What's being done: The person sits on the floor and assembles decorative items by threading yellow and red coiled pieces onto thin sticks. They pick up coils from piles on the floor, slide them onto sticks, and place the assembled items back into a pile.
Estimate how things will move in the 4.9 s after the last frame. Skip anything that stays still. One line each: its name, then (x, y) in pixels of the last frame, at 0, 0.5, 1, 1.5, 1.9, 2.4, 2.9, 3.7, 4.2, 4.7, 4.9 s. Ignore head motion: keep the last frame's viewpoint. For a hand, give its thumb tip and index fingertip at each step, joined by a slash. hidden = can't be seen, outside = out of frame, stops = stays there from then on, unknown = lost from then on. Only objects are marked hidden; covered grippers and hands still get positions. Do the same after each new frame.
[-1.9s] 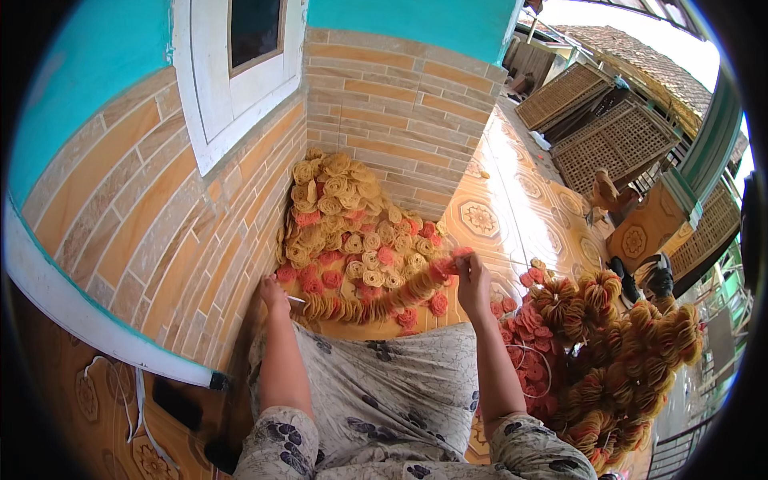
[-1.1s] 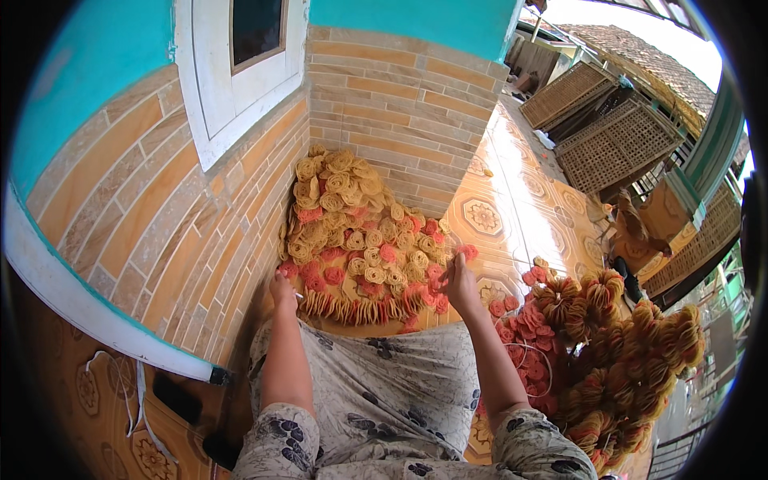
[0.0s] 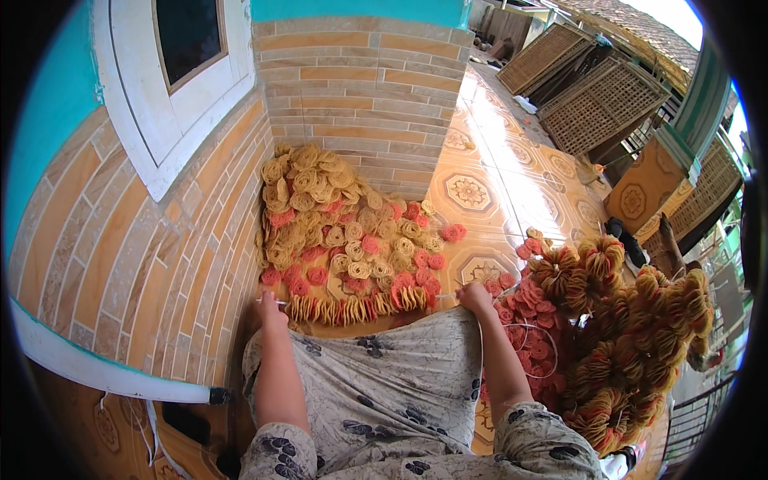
garland of yellow and red coils: (360, 308) (359, 308) (359, 307) (358, 307) (349, 291) (363, 310) (378, 379) (391, 380) (384, 377) (387, 358) (381, 360)
left hand: (261, 289)/(266, 290) (282, 293)/(287, 289) (282, 292)/(286, 288) (282, 292)/(287, 288) (262, 287)/(269, 283) (349, 287)/(351, 280) (369, 342)/(370, 338) (386, 366)/(374, 361) (367, 396)/(358, 396) (360, 379)/(356, 380) (352, 364)/(360, 377)
right hand: (458, 289)/(463, 289) (439, 284)/(438, 291) (430, 286)/(429, 286) (424, 284)/(426, 285) (432, 275)/(430, 280) (385, 296)/(382, 292) (388, 343)/(383, 334) (387, 364)/(387, 372) (417, 368)/(421, 375) (423, 342)/(416, 349) (417, 343)/(406, 354)

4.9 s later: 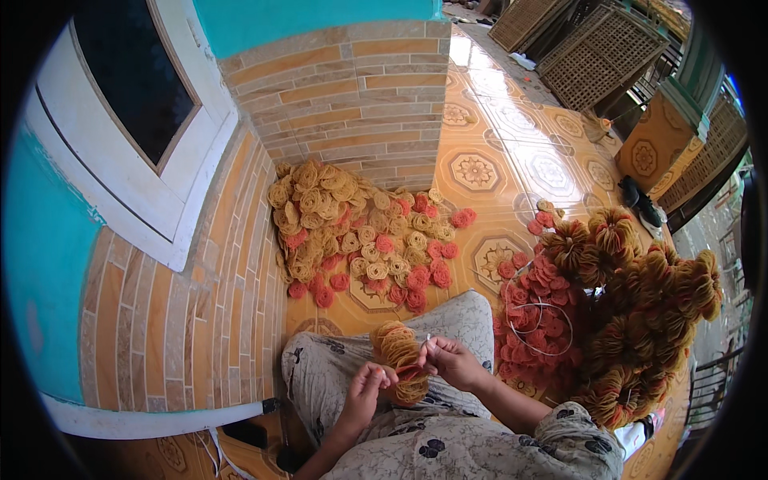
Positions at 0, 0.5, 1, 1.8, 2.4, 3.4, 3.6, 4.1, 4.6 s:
garland of yellow and red coils: (401, 362) (390, 365) (377, 371) (376, 365) (378, 363) (376, 365) (378, 366) (370, 360) (373, 360)
left hand: (376, 370)/(384, 379) (358, 370)/(364, 376) (365, 367)/(367, 371) (371, 378)/(365, 376) (369, 380)/(365, 381) (379, 376)/(378, 367) (373, 374)/(372, 369) (364, 376)/(364, 370) (370, 385)/(370, 382)
right hand: (431, 343)/(423, 354) (408, 365)/(409, 370) (388, 370)/(384, 367) (391, 381)/(384, 375) (380, 367)/(376, 375) (384, 378)/(382, 370) (388, 370)/(383, 360) (382, 382)/(380, 379) (384, 371)/(382, 375)

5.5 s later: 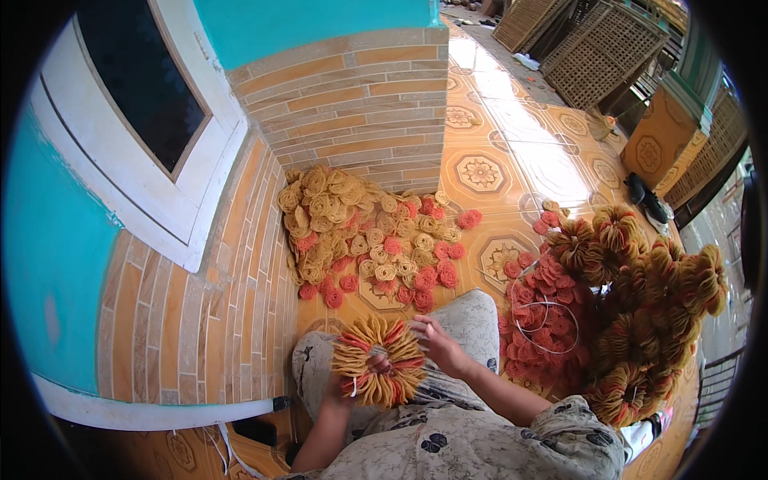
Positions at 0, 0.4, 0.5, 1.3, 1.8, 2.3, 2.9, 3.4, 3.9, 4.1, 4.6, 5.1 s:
garland of yellow and red coils: (378, 360) (406, 361) (423, 357) (626, 229) (624, 245) (622, 244) stops
white plastic string: hidden hidden hidden hidden hidden hidden (523, 305) (523, 299) (384, 375) (361, 360) (294, 369) (409, 322)
thin wooden stick: hidden hidden hidden hidden hidden hidden hidden hidden hidden hidden (501, 272) (448, 319)
left hand: (340, 347)/(366, 348) (364, 344)/(394, 348) (369, 343)/(400, 346) (331, 317)/(342, 307) outside outside unknown
right hand: (423, 332)/(410, 326) (435, 341)/(427, 326) (452, 337)/(444, 321) (615, 255)/(623, 231) (609, 269)/(618, 254) (606, 258)/(618, 255) (523, 309)/(527, 309) (491, 315)/(495, 316) (421, 400)/(418, 397) (471, 305)/(470, 302) (493, 283)/(497, 279) (450, 305)/(441, 308)

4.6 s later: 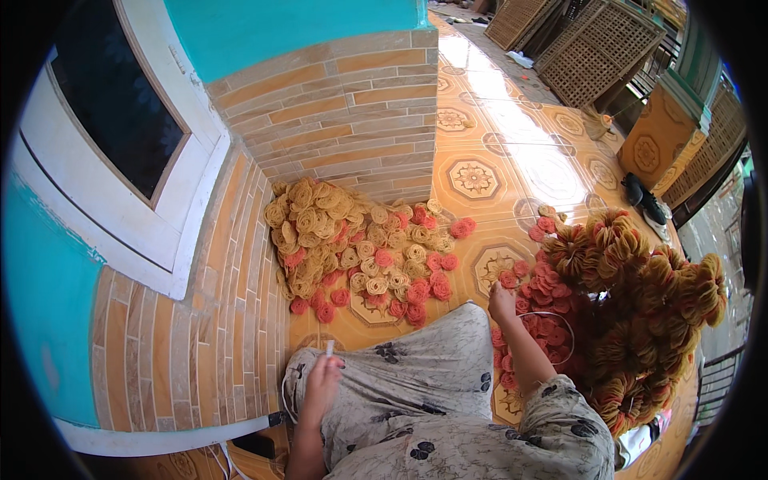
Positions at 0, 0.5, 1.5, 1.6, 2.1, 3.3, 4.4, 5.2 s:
white plastic string: (286, 390) (400, 342) (392, 350) (391, 350) (391, 351) (391, 360) (321, 340) hidden
thin wooden stick: (496, 281) (440, 338) (401, 344) (401, 344) (397, 351) (394, 352) (346, 285) (362, 279)
left hand: (332, 358)/(340, 365) (397, 351)/(404, 357) (389, 352)/(387, 351) (389, 353)/(388, 351) (391, 354)/(390, 353) (393, 361)/(388, 350) (349, 300)/(354, 299) (360, 300)/(367, 300)
right hand: (487, 293)/(492, 288) (442, 323)/(433, 326) (402, 351)/(389, 347) (401, 352)/(389, 348) (397, 360)/(389, 353) (403, 370)/(397, 345) (366, 289)/(367, 278) (377, 257)/(375, 245)

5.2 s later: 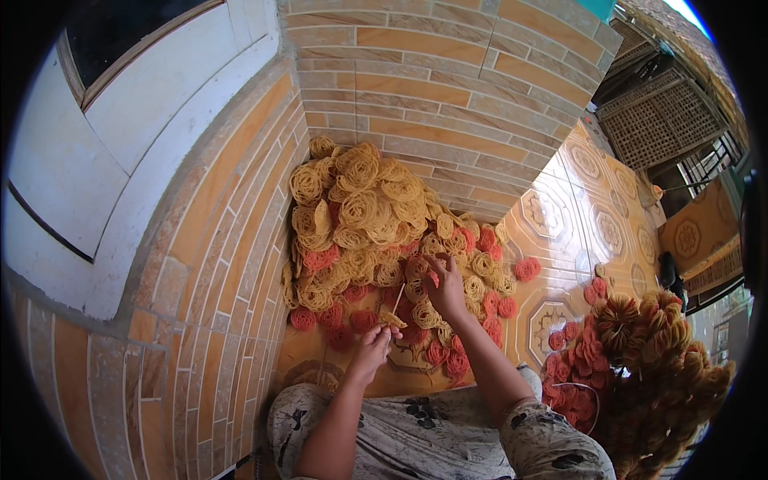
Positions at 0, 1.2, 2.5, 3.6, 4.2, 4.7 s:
thin wooden stick: (397, 302) (399, 303) (420, 325) (431, 322) stops
yellow coil: (391, 319) (390, 321) (408, 333) (421, 337) stops
yellow coil: (419, 269) (389, 313) (412, 328) (425, 333) stops
yellow coil: hidden (420, 292) (437, 304) (429, 328) stops
yellow coil: hidden hidden hidden (456, 318) (446, 309) (431, 326)
left hand: (388, 330)/(397, 331) (388, 327)/(398, 329) (409, 343)/(415, 340) (415, 346)/(419, 346) stops
right hand: (423, 279)/(424, 262) (420, 295)/(425, 281) (448, 304)/(451, 305) (458, 318)/(459, 309) (459, 300)/(458, 302) (460, 305)/(471, 300)

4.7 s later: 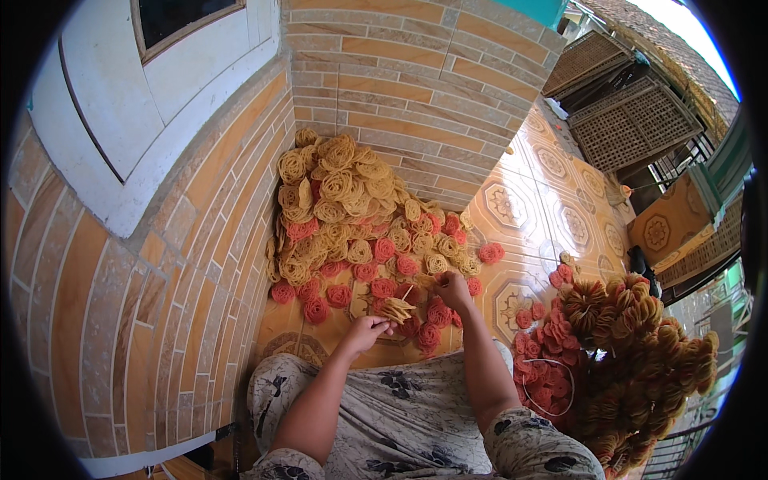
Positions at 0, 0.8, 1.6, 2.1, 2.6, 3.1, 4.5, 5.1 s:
thin wooden stick: (403, 299) (400, 295) (387, 304) (375, 302) (384, 302) (387, 309) (389, 298) (385, 304)
yellow coil: (392, 314) (390, 312) (380, 344) (357, 351) stops
yellow coil: (396, 311) (393, 308) (381, 339) (361, 347) (366, 348) hidden hidden hidden
yellow coil: (400, 307) (395, 303) (382, 335) (363, 344) (368, 345) hidden hidden hidden
yellow coil: (402, 304) (399, 300) (384, 330) (365, 340) (371, 341) hidden hidden hidden
red coil: (383, 288) (383, 288) (383, 288) (383, 290) (377, 315) (379, 319) (372, 342) (372, 341)
red coil: hidden hidden hidden hidden (406, 294) (396, 287) (376, 338) (376, 338)
yellow coil: hidden hidden hidden hidden hidden hidden (401, 267) (385, 309)
left hand: (388, 324)/(393, 325) (385, 321)/(391, 324) (375, 317)/(377, 313) (371, 318)/(374, 322) (378, 321)/(382, 323) (385, 325)/(388, 328) (383, 319)/(385, 319) (384, 321)/(384, 322)
right hand: (429, 286)/(440, 282) (442, 267)/(448, 261) (395, 310)/(403, 296) (388, 289)/(392, 281) (415, 292)/(419, 288) (409, 288)/(412, 287) (415, 277)/(414, 280) (407, 271)/(404, 269)

